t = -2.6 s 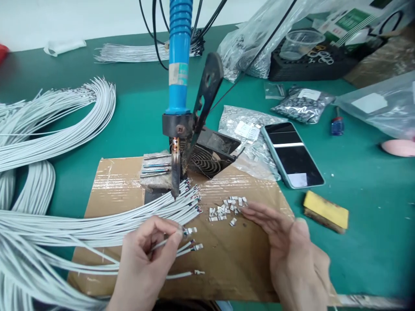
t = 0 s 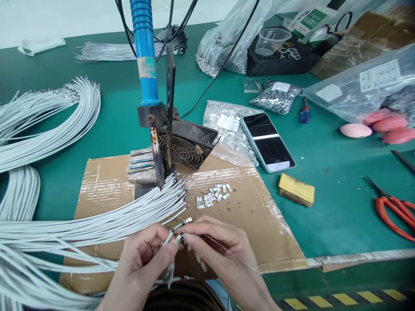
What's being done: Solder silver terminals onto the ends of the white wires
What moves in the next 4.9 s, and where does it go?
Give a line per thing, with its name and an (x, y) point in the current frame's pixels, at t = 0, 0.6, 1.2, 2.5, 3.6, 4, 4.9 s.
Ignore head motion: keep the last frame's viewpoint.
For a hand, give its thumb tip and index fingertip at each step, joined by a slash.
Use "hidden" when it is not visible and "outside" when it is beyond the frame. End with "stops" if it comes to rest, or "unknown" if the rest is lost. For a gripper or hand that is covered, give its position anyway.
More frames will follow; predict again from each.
thin silver solder wire: (232, 254) (245, 262) (221, 258) (240, 263) (188, 228) (230, 252) (206, 254)
white cable: (158, 254) (161, 255) (159, 257) (158, 259) (149, 253) (152, 254) (154, 251)
white cable: (163, 244) (164, 246) (165, 245) (157, 249) (147, 238) (148, 243) (156, 238)
small silver terminal: (182, 237) (189, 245) (183, 234) (184, 240) (177, 240) (183, 241) (179, 237)
left hand: (181, 237)/(173, 259) (181, 241)/(179, 256) (178, 233)/(178, 247) (183, 240)/(175, 250) (178, 238)/(167, 247) (175, 235)/(168, 246) (183, 230)/(170, 243)
right hand: (182, 235)/(176, 235) (188, 241)/(185, 245) (183, 237)/(175, 243) (181, 238)/(177, 249) (187, 243)/(172, 242) (182, 237)/(177, 236) (187, 240)/(174, 241)

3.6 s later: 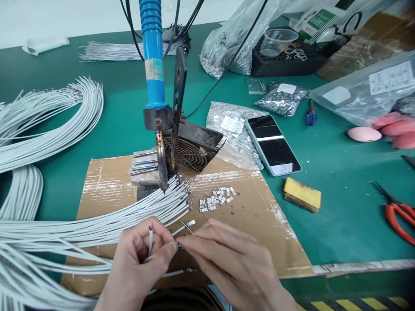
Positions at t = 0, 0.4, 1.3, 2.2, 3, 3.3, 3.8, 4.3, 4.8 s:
thin silver solder wire: (192, 232) (236, 259) (210, 260) (235, 252) (232, 253) (226, 252) (219, 240) (206, 225) (203, 220)
white cable: (152, 257) (155, 258) (158, 255) (156, 248) (158, 245) (158, 243) (150, 221) (145, 210) (143, 206)
white cable: (150, 242) (151, 247) (159, 241) (154, 237) (154, 237) (155, 233) (144, 211) (138, 200) (138, 196)
small silver terminal: (181, 245) (187, 247) (183, 242) (187, 229) (184, 232) (184, 230) (176, 206) (168, 196) (167, 194)
left hand: (181, 242)/(170, 251) (179, 239)/(171, 251) (187, 234)/(174, 247) (179, 233)/(173, 240) (180, 235)/(176, 241) (178, 232)/(176, 237) (167, 210)/(167, 216) (161, 201)/(159, 206) (162, 196)/(163, 198)
right hand: (190, 248)/(175, 247) (186, 241)/(180, 240) (190, 244)/(178, 246) (190, 224)/(185, 222) (186, 228)/(178, 221) (191, 226)/(180, 218) (200, 210)/(201, 229) (184, 205)/(185, 217) (181, 200)/(184, 214)

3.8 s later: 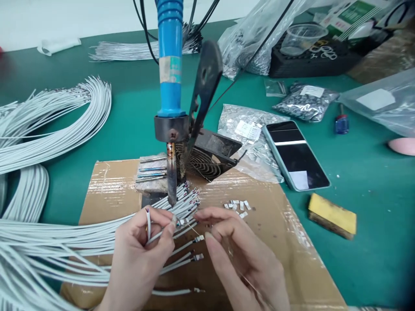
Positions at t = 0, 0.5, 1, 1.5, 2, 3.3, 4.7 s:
thin silver solder wire: (235, 270) (219, 250) (216, 244) (217, 244) (218, 245) (217, 250) (216, 249)
white cable: (154, 237) (148, 224) (147, 220) (147, 221) stops
white cable: (148, 225) (142, 213) (142, 209) (141, 209) (142, 210) stops
small silver terminal: (184, 221) (174, 209) stops
left hand: (173, 224)/(173, 233) (167, 214)/(165, 222) (169, 209)/(170, 213) stops
right hand: (212, 229)/(212, 252) (192, 221)/(195, 237) (190, 216)/(194, 234) (191, 216)/(193, 236) (190, 216)/(191, 235) (187, 219)/(190, 232) (186, 219)/(186, 229)

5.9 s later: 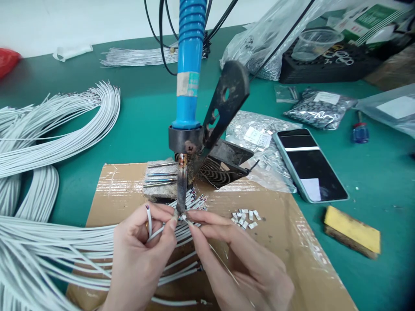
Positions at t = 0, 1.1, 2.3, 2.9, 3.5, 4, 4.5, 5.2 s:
thin silver solder wire: (224, 264) (299, 249) (318, 307) (260, 307) (261, 309) outside outside (250, 309)
white cable: (156, 232) (179, 268) (198, 291) hidden hidden hidden hidden hidden
white cable: (150, 221) (175, 263) (170, 268) (169, 272) (172, 279) (173, 286) (172, 272) (172, 272)
small silver terminal: (184, 217) (209, 260) (210, 284) hidden hidden hidden hidden hidden
small silver terminal: hidden hidden (252, 246) (196, 264) (199, 270) (205, 287) (194, 259) (198, 259)
left hand: (175, 220)/(175, 227) (202, 257)/(194, 270) (197, 257)/(197, 255) (197, 260)/(186, 282) (203, 265)/(188, 283) (210, 273)/(186, 294) (197, 254)/(189, 265) (196, 262)/(195, 267)
right hand: (194, 228)/(190, 235) (311, 231)/(267, 235) (256, 247)/(256, 245) (199, 262)/(190, 259) (190, 264)/(188, 264) (193, 283)/(200, 288) (198, 267)/(186, 259) (206, 263)/(197, 267)

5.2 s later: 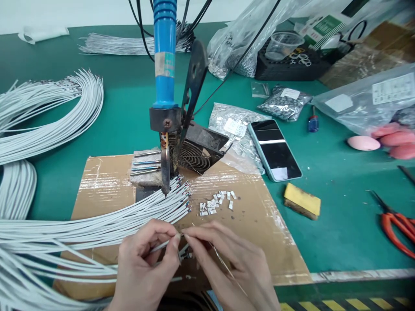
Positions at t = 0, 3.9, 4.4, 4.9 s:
thin silver solder wire: (224, 264) hidden hidden (242, 247)
white cable: (159, 247) hidden hidden (137, 234)
small silver terminal: (182, 233) hidden hidden (204, 228)

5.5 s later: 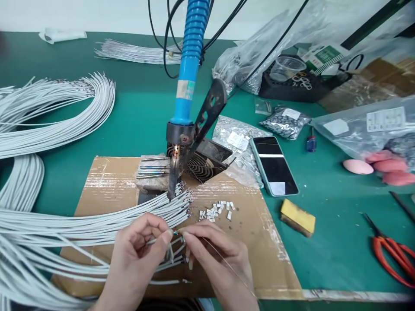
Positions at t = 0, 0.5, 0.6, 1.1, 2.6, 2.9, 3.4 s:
thin silver solder wire: (226, 261) (215, 264) (218, 263) (230, 259) (225, 256) (223, 248) (213, 250)
left hand: (179, 232)/(170, 238) (180, 233)/(170, 238) (179, 233)/(170, 237) (181, 238)/(175, 246) (178, 228)/(175, 235) stops
right hand: (182, 233)/(179, 236) (185, 241)/(176, 235) (192, 241)/(182, 234) (184, 230)/(180, 231) (187, 226)/(182, 228) (185, 228)/(181, 229) (194, 232)/(185, 229)

